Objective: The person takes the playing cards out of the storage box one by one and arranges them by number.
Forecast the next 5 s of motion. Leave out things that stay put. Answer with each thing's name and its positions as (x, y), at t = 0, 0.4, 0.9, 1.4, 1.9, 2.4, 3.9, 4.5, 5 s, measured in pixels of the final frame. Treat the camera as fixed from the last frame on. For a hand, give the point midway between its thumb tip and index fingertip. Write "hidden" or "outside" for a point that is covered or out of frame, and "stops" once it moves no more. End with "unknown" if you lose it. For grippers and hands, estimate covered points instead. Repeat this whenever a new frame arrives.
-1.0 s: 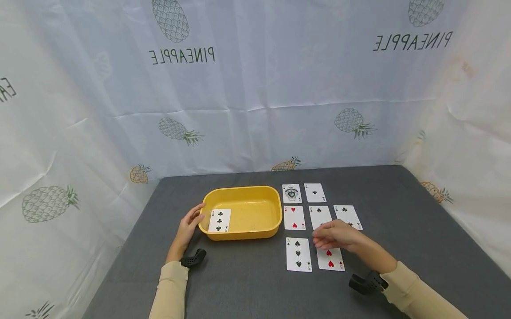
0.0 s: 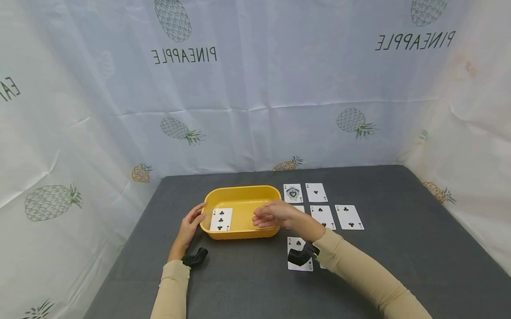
three of clubs playing card: (221, 220) (221, 220) (221, 220) (221, 220) (219, 219) (220, 218) (226, 209) (241, 205) (268, 207)
right hand: (254, 216) (238, 214) (232, 216) (231, 216) (227, 216) (225, 218) (233, 212) (250, 208) (279, 209)

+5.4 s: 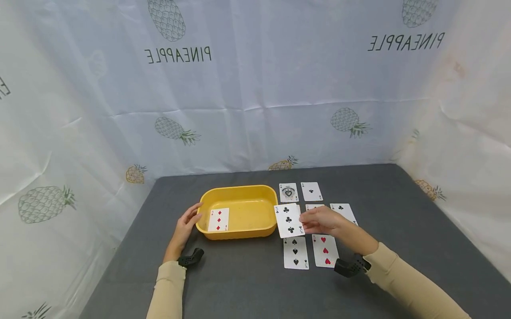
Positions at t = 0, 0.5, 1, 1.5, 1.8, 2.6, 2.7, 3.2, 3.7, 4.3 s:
three of clubs playing card: (289, 220) (321, 230) (350, 243) (354, 249) stops
right hand: (299, 222) (332, 233) (363, 248) (369, 254) (371, 256) (335, 231) (327, 227) (292, 218) (258, 208) (234, 208)

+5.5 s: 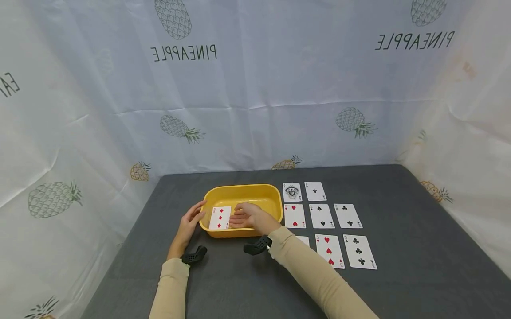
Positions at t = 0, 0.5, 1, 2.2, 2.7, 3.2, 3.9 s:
three of diamonds playing card: (220, 218) (219, 216) (219, 216) (228, 206) (244, 205) (272, 204) hidden
right hand: (232, 213) (225, 213) (223, 216) (234, 206) (255, 207) (289, 206) unknown

